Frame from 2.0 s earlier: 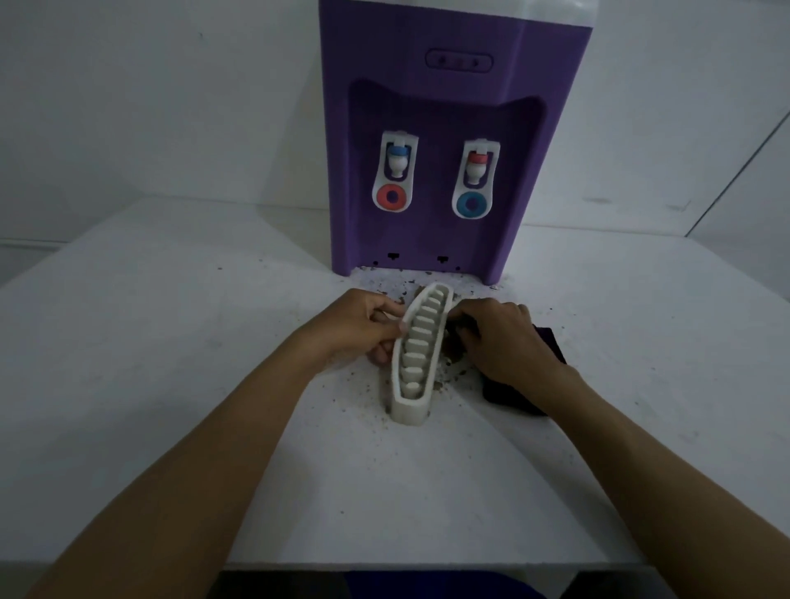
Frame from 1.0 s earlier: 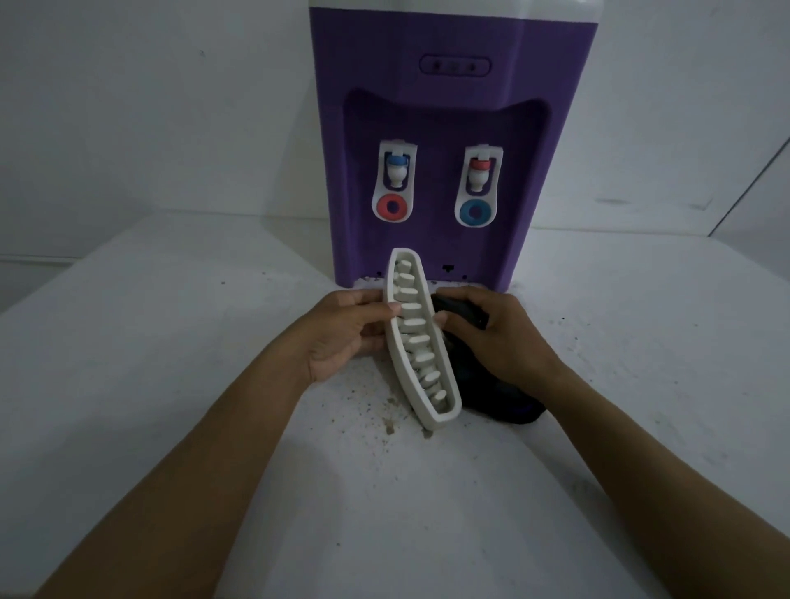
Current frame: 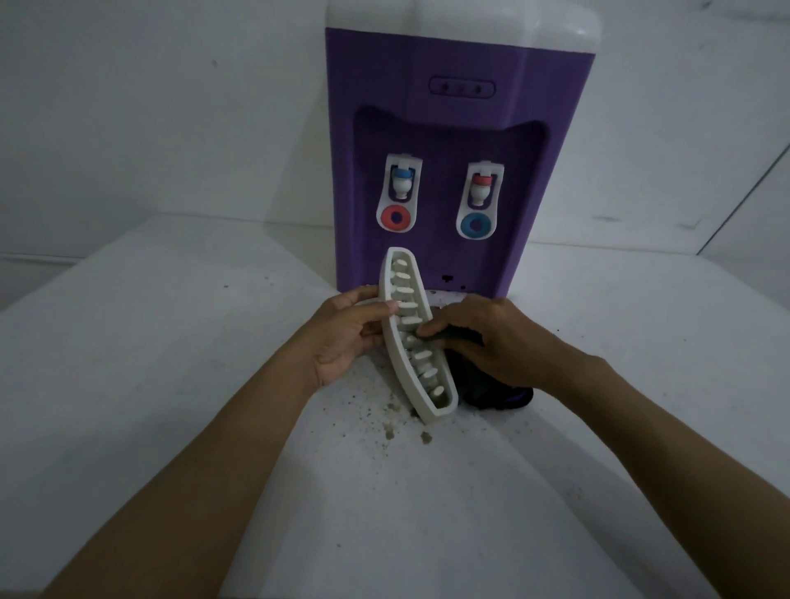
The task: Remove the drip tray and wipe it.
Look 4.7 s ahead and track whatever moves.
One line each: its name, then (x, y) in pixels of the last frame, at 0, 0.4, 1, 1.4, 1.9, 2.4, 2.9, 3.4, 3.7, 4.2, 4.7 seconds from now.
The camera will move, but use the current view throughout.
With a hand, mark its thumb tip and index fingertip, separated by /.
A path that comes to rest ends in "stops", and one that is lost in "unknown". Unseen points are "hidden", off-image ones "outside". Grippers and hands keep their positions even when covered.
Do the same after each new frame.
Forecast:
white slotted drip tray: (413, 335) (411, 327) (409, 329) (407, 335) (405, 335) (407, 339) (408, 339) (400, 337) (397, 333) (385, 308) (385, 311)
left hand: (398, 306)/(401, 293) (395, 300)/(397, 285) (392, 306)/(398, 292) (384, 307)/(391, 304) (380, 307)/(387, 307) (384, 307)/(393, 308) (386, 309)/(394, 309) (381, 306)/(392, 305) (378, 304)/(388, 296) (368, 285)/(372, 268) (371, 284)/(371, 273)
right hand: (439, 337)/(418, 326) (448, 349)/(426, 338) (445, 319)/(425, 312) (446, 316)/(428, 309) (437, 313)/(425, 305) (445, 315)/(432, 308) (444, 317)/(430, 310) (449, 312)/(436, 309) (457, 305)/(443, 301) (450, 323)/(443, 310) (426, 352)/(415, 342)

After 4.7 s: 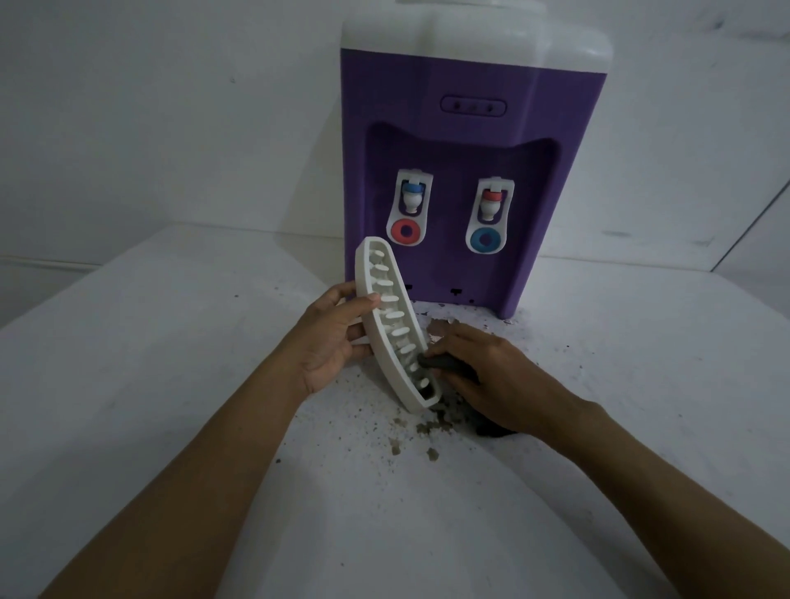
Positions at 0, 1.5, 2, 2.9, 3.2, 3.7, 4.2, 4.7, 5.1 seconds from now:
black cloth: (479, 401) (469, 401) (453, 399) (460, 395) (463, 385) (460, 402) (463, 388) (456, 403) (466, 393)
right hand: (434, 368)/(423, 358) (435, 391)/(418, 381) (417, 408)/(422, 388) (428, 395)/(427, 387) (418, 390)/(422, 383) (432, 407)/(421, 389) (430, 389)/(428, 384) (435, 410)/(429, 392) (432, 399)/(428, 395)

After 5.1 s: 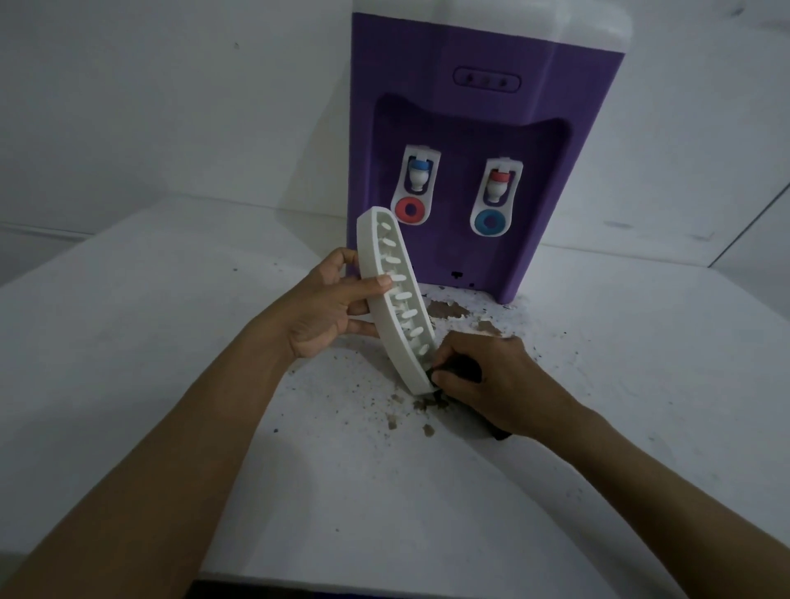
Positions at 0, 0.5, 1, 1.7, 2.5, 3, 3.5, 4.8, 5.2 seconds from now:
black cloth: (465, 372) (463, 380) (461, 373) (478, 404) (484, 401) (497, 385) (499, 395) (508, 371) (499, 359)
left hand: (389, 282)/(381, 262) (387, 284)/(379, 268) (390, 280)/(381, 264) (393, 281)/(383, 263) (393, 280)/(383, 259) (384, 280)/(384, 266) (383, 282)/(383, 270) (392, 284)/(392, 274) (395, 282)/(399, 271)
right hand: (431, 376)/(427, 372) (439, 379)/(427, 374) (432, 379)/(430, 372) (433, 369)/(441, 366) (437, 363)/(439, 363) (468, 393)/(463, 385) (448, 342)/(446, 333) (547, 317)/(532, 322) (501, 281)/(490, 274)

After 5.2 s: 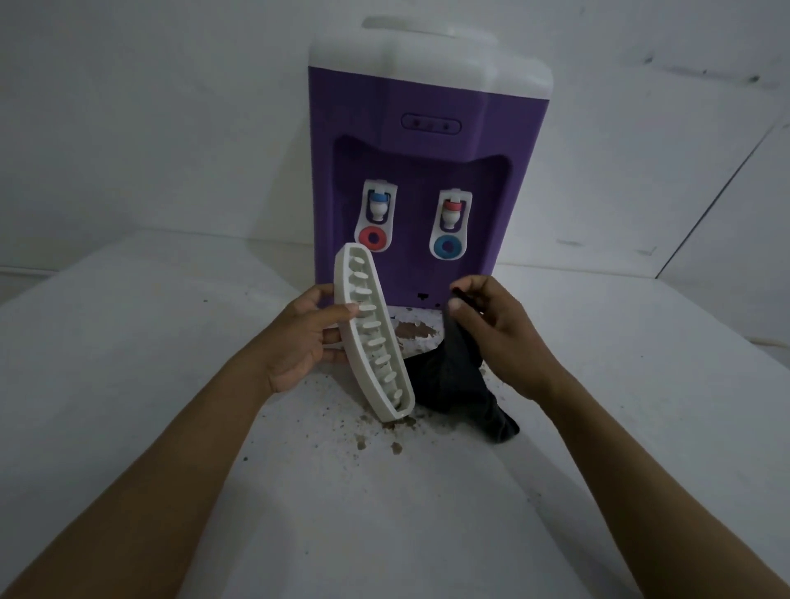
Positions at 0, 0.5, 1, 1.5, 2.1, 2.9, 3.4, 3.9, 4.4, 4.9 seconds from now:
white slotted drip tray: (369, 332) (376, 342) (380, 341) (380, 343) (384, 347) (388, 339) (384, 339) (391, 341) stops
black cloth: (457, 374) (445, 385) (445, 378) (434, 373) stops
left hand: (357, 307)/(362, 296) (365, 311)/(366, 301) (369, 311)/(373, 297) (368, 315)/(373, 300) (374, 314)/(383, 298) (381, 313)/(383, 290) (375, 313)/(380, 291) (384, 314)/(391, 291) stops
right hand: (454, 302)/(444, 296) (399, 280)/(409, 288) (399, 272)/(397, 268) (368, 264)/(368, 251) (389, 249)/(381, 252) (390, 253)/(393, 251) (387, 262)/(384, 247) (398, 252)/(392, 249) (400, 248)/(397, 250) (408, 244)/(404, 249)

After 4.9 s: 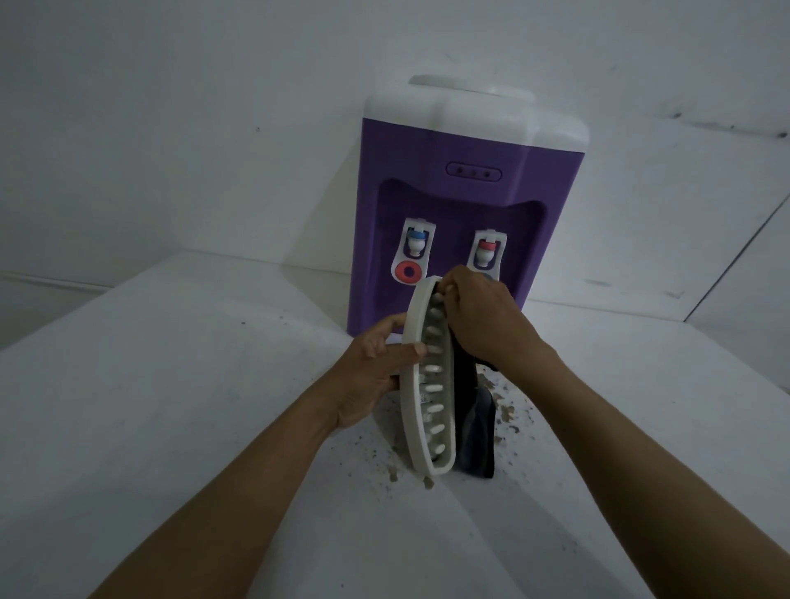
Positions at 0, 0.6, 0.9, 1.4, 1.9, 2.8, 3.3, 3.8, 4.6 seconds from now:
black cloth: (472, 408) (470, 419) (470, 413) (473, 416) (472, 412) (471, 424) (471, 417) (475, 434) (476, 445)
right hand: (448, 281)/(442, 286) (437, 306)/(433, 310) (440, 308)/(430, 304) (438, 320)/(442, 309) (428, 306)/(424, 302) (429, 315)/(431, 302) (451, 315)/(441, 312) (423, 344)/(424, 327) (422, 332)/(422, 313)

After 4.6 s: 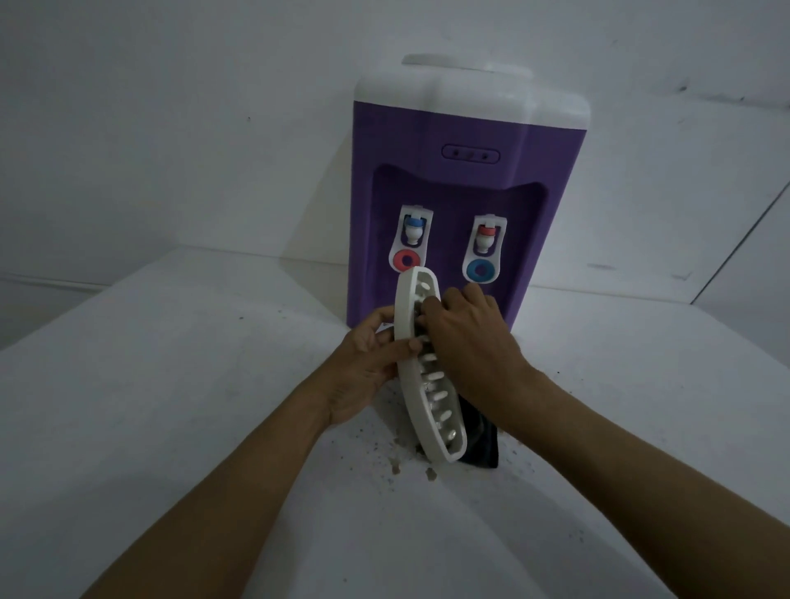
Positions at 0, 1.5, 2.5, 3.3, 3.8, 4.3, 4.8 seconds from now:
black cloth: (479, 435) (487, 432) (490, 438) (488, 434) (490, 449) (487, 443) (489, 435)
right hand: (421, 322)/(421, 302) (430, 354)/(416, 332) (422, 348)/(421, 336) (425, 346)/(422, 331) (443, 351)/(438, 337) (444, 340)/(432, 332) (446, 376)/(437, 346)

